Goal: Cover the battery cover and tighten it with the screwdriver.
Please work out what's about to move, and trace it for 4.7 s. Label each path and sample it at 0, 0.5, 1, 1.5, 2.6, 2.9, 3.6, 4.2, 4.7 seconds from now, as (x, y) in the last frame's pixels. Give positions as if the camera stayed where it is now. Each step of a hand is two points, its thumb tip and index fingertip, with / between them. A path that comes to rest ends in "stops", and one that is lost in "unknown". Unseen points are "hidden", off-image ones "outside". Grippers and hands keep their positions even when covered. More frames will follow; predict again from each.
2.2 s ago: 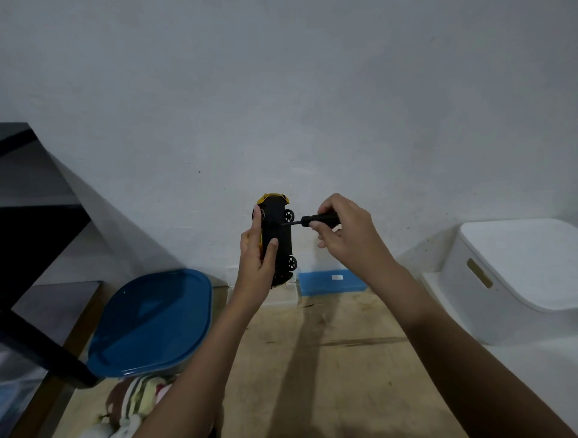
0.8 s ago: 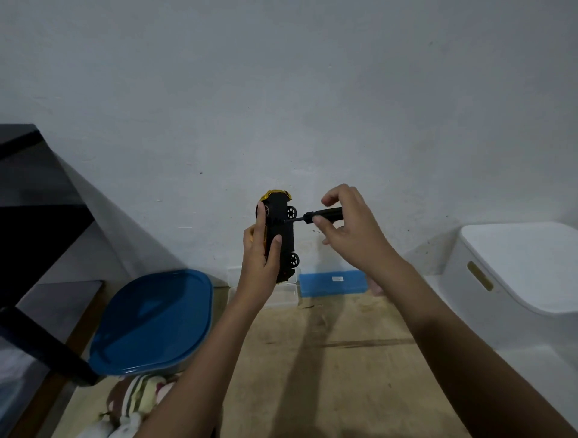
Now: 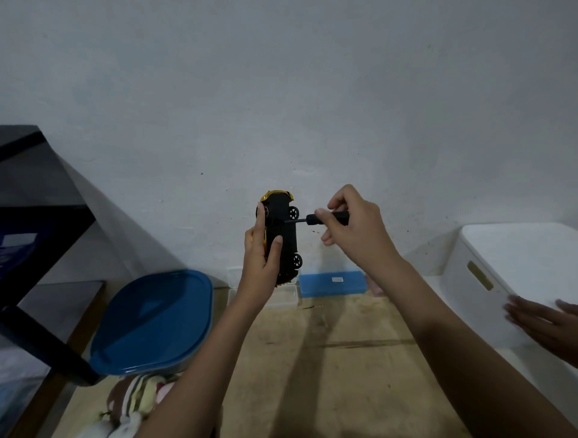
yellow toy car: (280, 237) (277, 233) (278, 234) (277, 234) (275, 235) (273, 239) (276, 242) (273, 241) (273, 246)
black screwdriver: (315, 219) (313, 218) (315, 217) (313, 219) (309, 215) (303, 219) (308, 221) (307, 225) (314, 238)
left hand: (278, 233)/(258, 201) (276, 229)/(255, 198) (275, 230)/(256, 199) (275, 229)/(256, 198) (287, 239)/(256, 197) (283, 249)/(252, 203) (285, 253)/(258, 207) (282, 251)/(256, 201) (274, 255)/(260, 207)
right hand: (320, 205)/(331, 206) (311, 219)/(322, 209) (318, 213)/(326, 206) (315, 217)/(324, 212) (315, 217)/(310, 209) (308, 209)/(309, 203) (306, 211)/(317, 215) (311, 224)/(315, 220) (320, 227)/(324, 242)

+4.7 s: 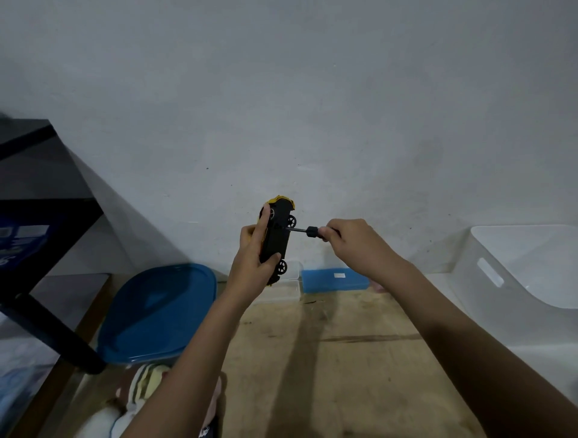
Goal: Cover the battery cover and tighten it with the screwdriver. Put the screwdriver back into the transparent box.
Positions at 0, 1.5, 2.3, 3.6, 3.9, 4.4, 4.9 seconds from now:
yellow toy car: (275, 239) (368, 316) (369, 328) (379, 336) stops
black screwdriver: (316, 232) (439, 300) (434, 310) (269, 287) (269, 283) hidden hidden
left hand: (276, 249)/(264, 202) (385, 326)/(374, 292) (397, 334)/(376, 305) (256, 293)/(236, 278) (257, 291)/(236, 279) (254, 287)/(238, 280) (245, 293)/(244, 291)
right hand: (322, 222)/(326, 237) (442, 301)/(442, 313) (436, 310)/(439, 320) (284, 286)/(280, 282) (285, 271)/(286, 255) (273, 283)/(272, 278) (282, 291)/(273, 287)

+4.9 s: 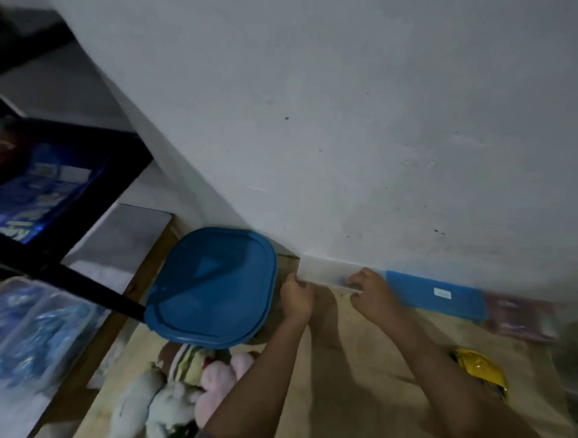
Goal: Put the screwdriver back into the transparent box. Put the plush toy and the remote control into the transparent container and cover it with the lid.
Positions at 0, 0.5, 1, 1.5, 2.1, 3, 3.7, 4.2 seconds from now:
blue container lid: (213, 286) (213, 286) (217, 284) (212, 286) (202, 266) (353, 372) (366, 368) (366, 368)
bunch of small plush toys: (183, 393) (183, 393) (183, 393) (183, 393) (183, 393) (183, 393) (190, 382) (187, 382)
left hand: (306, 282)/(305, 277) (181, 339)/(168, 316) (161, 357)/(158, 310) (162, 344)/(159, 310) (165, 343)/(160, 306) (170, 334)/(165, 297) (140, 423)/(144, 373) (143, 422)/(142, 372)
right hand: (353, 294)/(342, 283) (274, 297)/(265, 300) (145, 327)/(154, 315) (140, 323)/(145, 321) (151, 326)/(154, 319) (287, 417)/(295, 410) (167, 383)/(193, 338) (150, 386)/(183, 334)

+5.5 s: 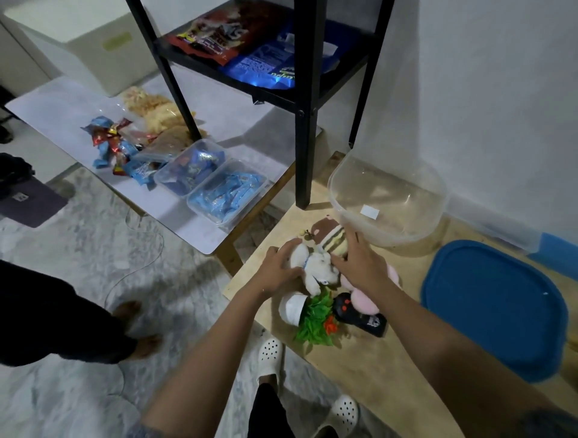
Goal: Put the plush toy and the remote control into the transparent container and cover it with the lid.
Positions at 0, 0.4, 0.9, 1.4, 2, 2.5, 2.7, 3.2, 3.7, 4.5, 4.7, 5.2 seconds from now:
bunch of small plush toys: (327, 262) (326, 261) (355, 236) (397, 186) (381, 207) (385, 210) (388, 210) (383, 210) stops
small artificial plant in white pot: (308, 315) (308, 315) (308, 315) (308, 315) (308, 315) (308, 315) (308, 315) (308, 315) (314, 313) (348, 230) (360, 184) (379, 184)
black remote control: (359, 315) (359, 315) (359, 315) (359, 315) (359, 315) (359, 315) (359, 315) (358, 313) (396, 329) (489, 259) (487, 217) (430, 176)
left hand: (303, 266)/(301, 237) (293, 267)/(292, 236) (321, 237)/(324, 201) (373, 178)/(372, 149) (370, 200)/(359, 176) (365, 202)/(368, 183) (355, 201)/(360, 182) (313, 315)/(315, 276) (305, 326)/(311, 291) (350, 250)/(341, 209) (361, 200)/(356, 167) (378, 186)/(386, 161)
right hand: (330, 254)/(345, 220) (329, 259)/(343, 228) (368, 233)/(386, 207) (424, 148)/(449, 152) (398, 199)/(432, 183) (388, 211)/(412, 184) (401, 216)/(407, 199) (363, 331)/(361, 300) (393, 349)/(406, 335) (465, 264)/(489, 265) (478, 225)/(498, 225) (421, 224)/(437, 193)

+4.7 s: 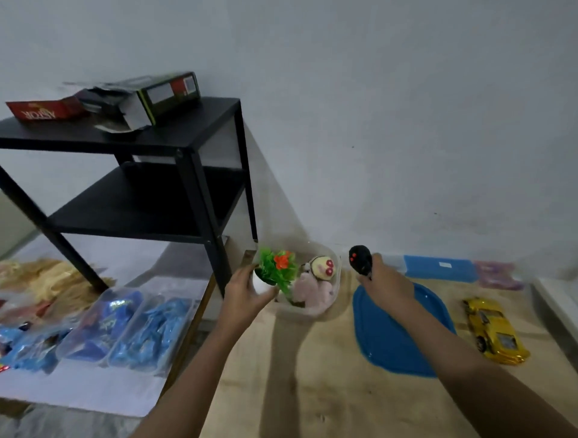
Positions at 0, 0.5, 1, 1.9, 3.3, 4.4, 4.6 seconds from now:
small artificial plant in white pot: (273, 273) (289, 263) (291, 267) (288, 264) (285, 266) (280, 264) (280, 264)
black remote control: (362, 263) (323, 251) (320, 256) (322, 258) (318, 265) (300, 262) (300, 262)
left hand: (279, 286)/(264, 263) (288, 266)/(286, 245) (286, 268)/(281, 251) (284, 269)/(278, 248) (282, 269)/(278, 250) (330, 254)/(324, 239) (369, 295)/(359, 277)
right hand: (360, 271)/(371, 265) (330, 282)/(330, 256) (320, 254)/(323, 252) (319, 265)/(324, 249) (298, 270)/(316, 254) (387, 274)/(398, 259) (424, 306)/(434, 291)

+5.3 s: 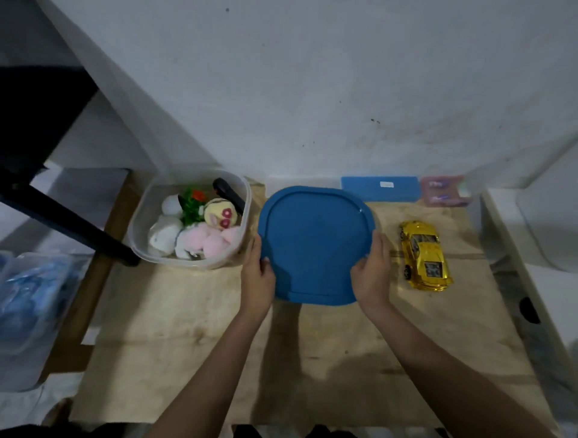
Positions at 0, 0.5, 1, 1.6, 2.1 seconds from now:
blue container lid: (316, 245) (214, 226) (195, 213) (205, 213) (204, 213)
left hand: (263, 259)/(255, 232) (159, 237)/(148, 205) (149, 222)/(136, 201) (157, 218)/(148, 195) (177, 203)/(161, 175)
right hand: (365, 256)/(376, 228) (260, 239)/(274, 209) (244, 223)/(253, 196) (248, 219)/(253, 201) (223, 204)/(247, 179)

